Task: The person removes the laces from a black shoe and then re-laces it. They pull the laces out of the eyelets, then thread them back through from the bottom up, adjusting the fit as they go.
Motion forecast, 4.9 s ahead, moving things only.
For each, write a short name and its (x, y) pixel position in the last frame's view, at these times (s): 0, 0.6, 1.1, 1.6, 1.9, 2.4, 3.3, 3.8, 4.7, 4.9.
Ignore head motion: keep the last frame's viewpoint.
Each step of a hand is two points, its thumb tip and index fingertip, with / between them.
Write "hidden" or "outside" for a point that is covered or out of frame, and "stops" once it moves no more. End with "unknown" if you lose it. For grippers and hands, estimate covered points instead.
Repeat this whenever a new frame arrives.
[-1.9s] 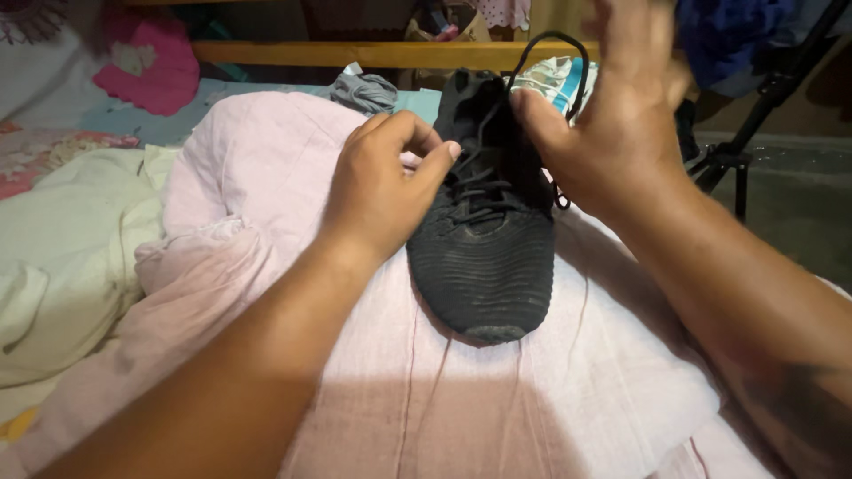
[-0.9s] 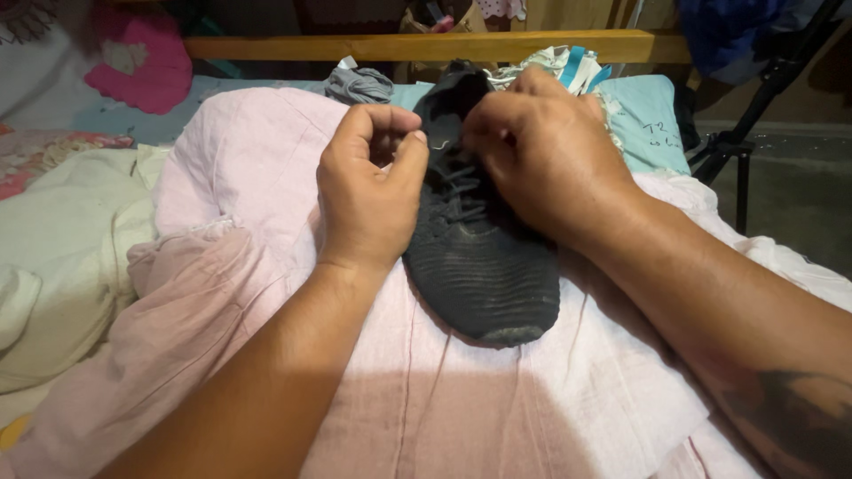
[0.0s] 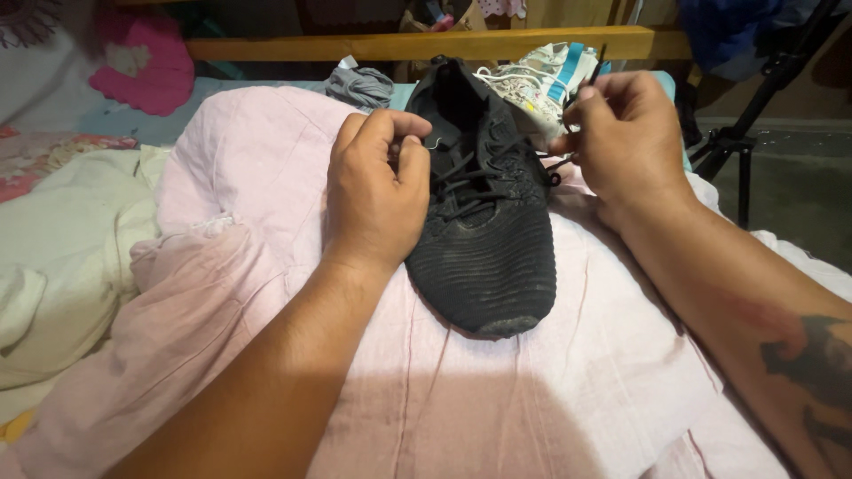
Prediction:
black shoelace: (487, 178) (471, 188) (477, 188) (474, 195) (472, 189) (464, 186) (472, 186) (463, 182) (490, 191) (489, 187)
left hand: (415, 139)/(424, 134) (444, 154)/(435, 160) (466, 176)/(452, 184) (454, 161)/(442, 169) (444, 162)/(432, 169) (414, 147)/(408, 147) (473, 152)/(466, 140) (416, 125)/(420, 143) (484, 148)/(476, 114) (475, 157)/(482, 128)
right hand: (583, 89)/(586, 91) (504, 113)/(524, 119) (492, 130)/(503, 127) (511, 149)/(456, 117) (510, 146)/(476, 137) (515, 138)/(493, 134) stops

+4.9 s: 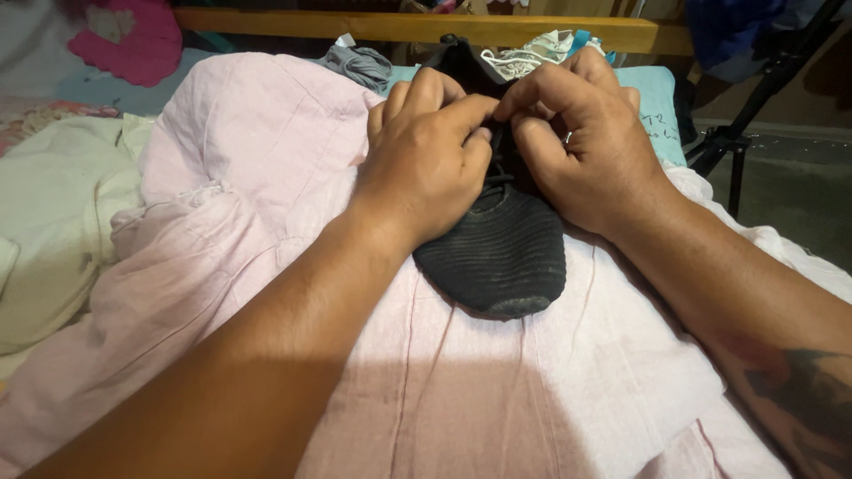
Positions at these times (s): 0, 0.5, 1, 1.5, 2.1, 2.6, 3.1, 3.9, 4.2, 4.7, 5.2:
black knit shoe: (495, 210) (491, 204) (487, 198) (483, 197) (483, 188) (489, 195) (486, 194) (480, 186) stops
black shoelace: (498, 170) (491, 165) (480, 162) (474, 153) (479, 153) (503, 157) (494, 157) (477, 152) stops
left hand: (485, 137)/(494, 108) (466, 123)/(460, 124) (437, 110)/(437, 113) (418, 99)/(424, 101) (412, 104)/(406, 76) (509, 122)/(497, 102) (487, 128)/(479, 132) (431, 98)/(426, 102) (411, 107)/(407, 115) (403, 102)/(397, 106) (411, 116)/(404, 117)
right hand: (527, 120)/(511, 118) (532, 120)/(515, 116) (513, 119)/(524, 117) (516, 117)/(529, 115) (539, 112)/(512, 98) (530, 114)/(519, 97) (540, 114)/(522, 103) (530, 120)/(523, 107) (527, 113)/(520, 102) (528, 112)/(530, 93) (527, 131)/(523, 132)

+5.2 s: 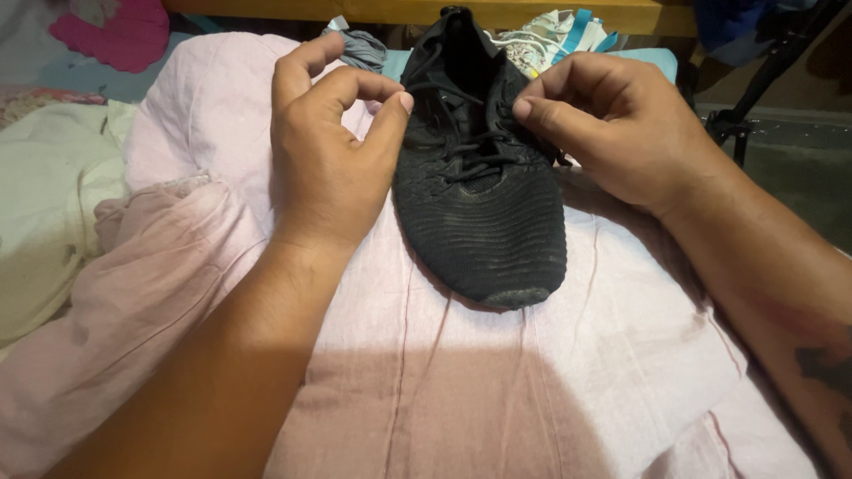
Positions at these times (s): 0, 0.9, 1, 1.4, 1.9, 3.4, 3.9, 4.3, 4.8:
black shoelace: (473, 136) (481, 138) (481, 138) (484, 146) (483, 154) (477, 148) (453, 143) (453, 144) (458, 153)
left hand: (405, 98)/(398, 100) (475, 109)/(470, 106) (474, 110)/(471, 110) (470, 110)/(463, 115) (484, 106)/(482, 109) (463, 73)/(451, 75) (336, 52)/(337, 62) (325, 94)/(318, 91) (383, 106)/(425, 68)
right hand: (526, 111)/(523, 113) (514, 106)/(517, 109) (513, 106)/(515, 107) (502, 111)/(521, 104) (490, 106)/(514, 117) (501, 104)/(526, 88) (508, 86)/(519, 76) (526, 82)/(526, 77) (502, 104)/(511, 75)

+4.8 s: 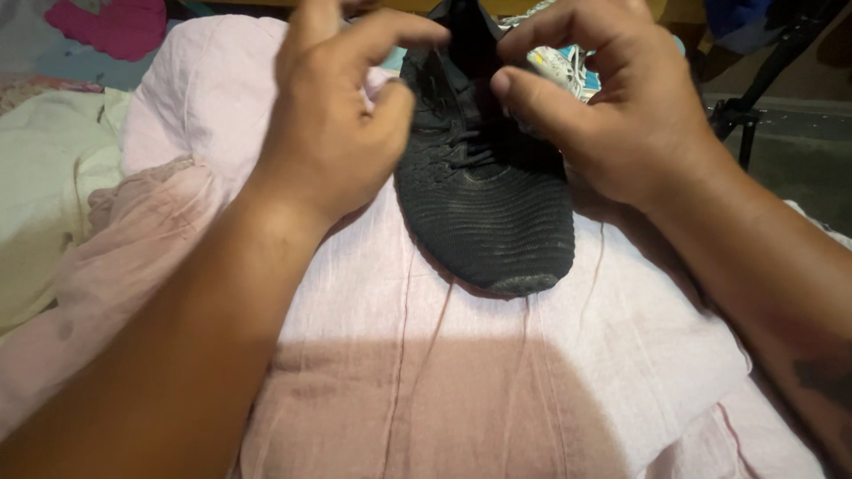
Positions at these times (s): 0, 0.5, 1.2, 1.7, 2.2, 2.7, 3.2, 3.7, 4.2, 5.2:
black knit shoe: (482, 160) (482, 162) (480, 161) (485, 171) (483, 163) (484, 159) (486, 159) (491, 167) (494, 184) (496, 181)
black shoelace: (461, 140) (458, 136) (451, 132) (449, 131) (461, 126) (476, 122) (484, 120) (481, 147) (461, 160) (466, 146)
left hand: (382, 91)/(426, 50) (412, 96)/(435, 96) (418, 101)/(425, 94) (420, 103)/(430, 97) (400, 112)/(420, 106) (441, 105)/(422, 116) (433, 115)/(445, 126) (461, 125)/(456, 137) (468, 117)/(462, 118) (457, 119)/(450, 114)
right hand: (507, 87)/(517, 57) (492, 112)/(497, 91) (477, 105)/(484, 93) (462, 109)/(468, 124) (502, 84)/(497, 92) (537, 60)/(520, 63) (542, 62)/(523, 43) (520, 60)/(527, 46) (471, 109)/(463, 74) (478, 115)/(486, 96)

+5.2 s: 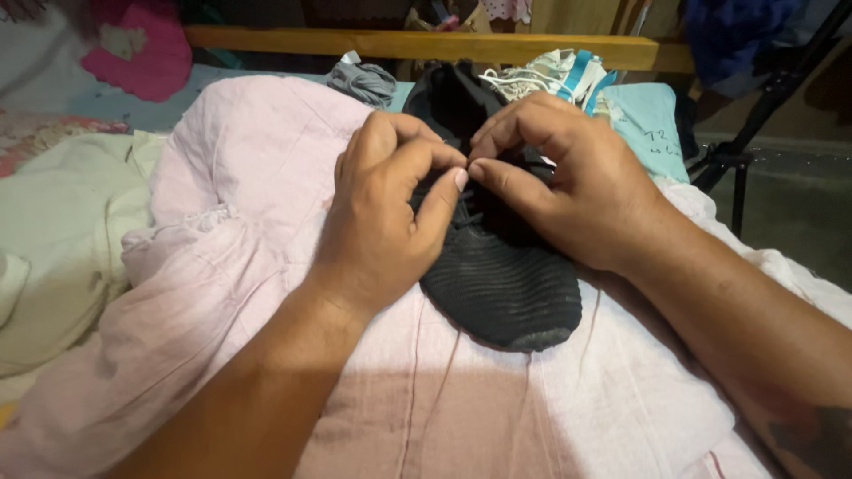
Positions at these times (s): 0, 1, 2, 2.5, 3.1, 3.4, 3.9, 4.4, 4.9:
black knit shoe: (495, 233) (494, 232) (497, 225) (496, 225) (510, 272) (462, 98) (490, 148) (491, 140) (484, 142)
black shoelace: (469, 202) (467, 193) (491, 186) (495, 175) hidden hidden hidden hidden hidden
left hand: (460, 178)/(454, 172) (458, 168)/(458, 160) (475, 184)/(463, 175) (466, 187)/(456, 187) (468, 198)/(497, 160) (497, 204)/(494, 168) (486, 198)/(482, 169) (487, 213)/(486, 168) (481, 240)/(485, 183)
right hand: (479, 173)/(487, 157) (471, 178)/(475, 149) (513, 134)/(520, 129) (535, 106)/(537, 101) (741, 149)/(617, 230) (677, 114)/(580, 180) (641, 124)/(561, 160) (612, 78)/(542, 102) (597, 48)/(531, 63)

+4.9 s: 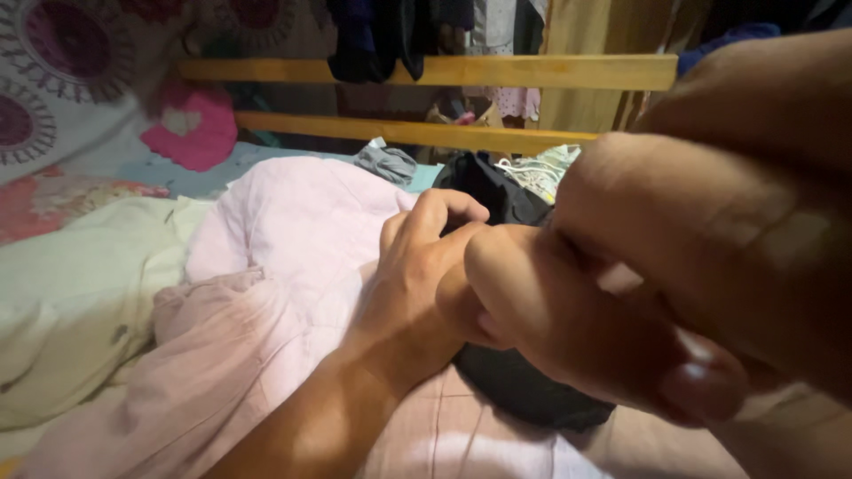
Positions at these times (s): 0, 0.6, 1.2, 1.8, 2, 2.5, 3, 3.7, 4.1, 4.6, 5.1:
black knit shoe: (509, 213) (529, 304) (518, 297) (519, 288) (518, 287) (519, 291) (514, 297) (518, 295) (521, 297) (516, 292) (513, 283)
black shoelace: hidden (492, 262) (488, 263) (503, 257) (504, 258) (516, 225) (489, 252) (489, 259) (491, 261) (489, 253) (488, 248)
left hand: (504, 302)/(509, 249) (493, 247)/(497, 229) (483, 229)/(478, 228) (492, 248)/(483, 250) (491, 247)/(481, 251) (484, 217)/(477, 217) (490, 206)/(487, 200) (465, 221)/(482, 208) (459, 217)/(472, 203) (444, 225)/(474, 210) (447, 227)/(452, 208)
right hand: (616, 152)/(559, 161) (489, 208)/(465, 195) (495, 240)/(492, 216) (525, 196)/(524, 196) (538, 188)/(536, 190) (516, 202)/(537, 150) (497, 222)/(511, 208) (482, 225)/(484, 229) (498, 241)/(491, 225) (507, 219)/(514, 215) (514, 215)/(522, 212)

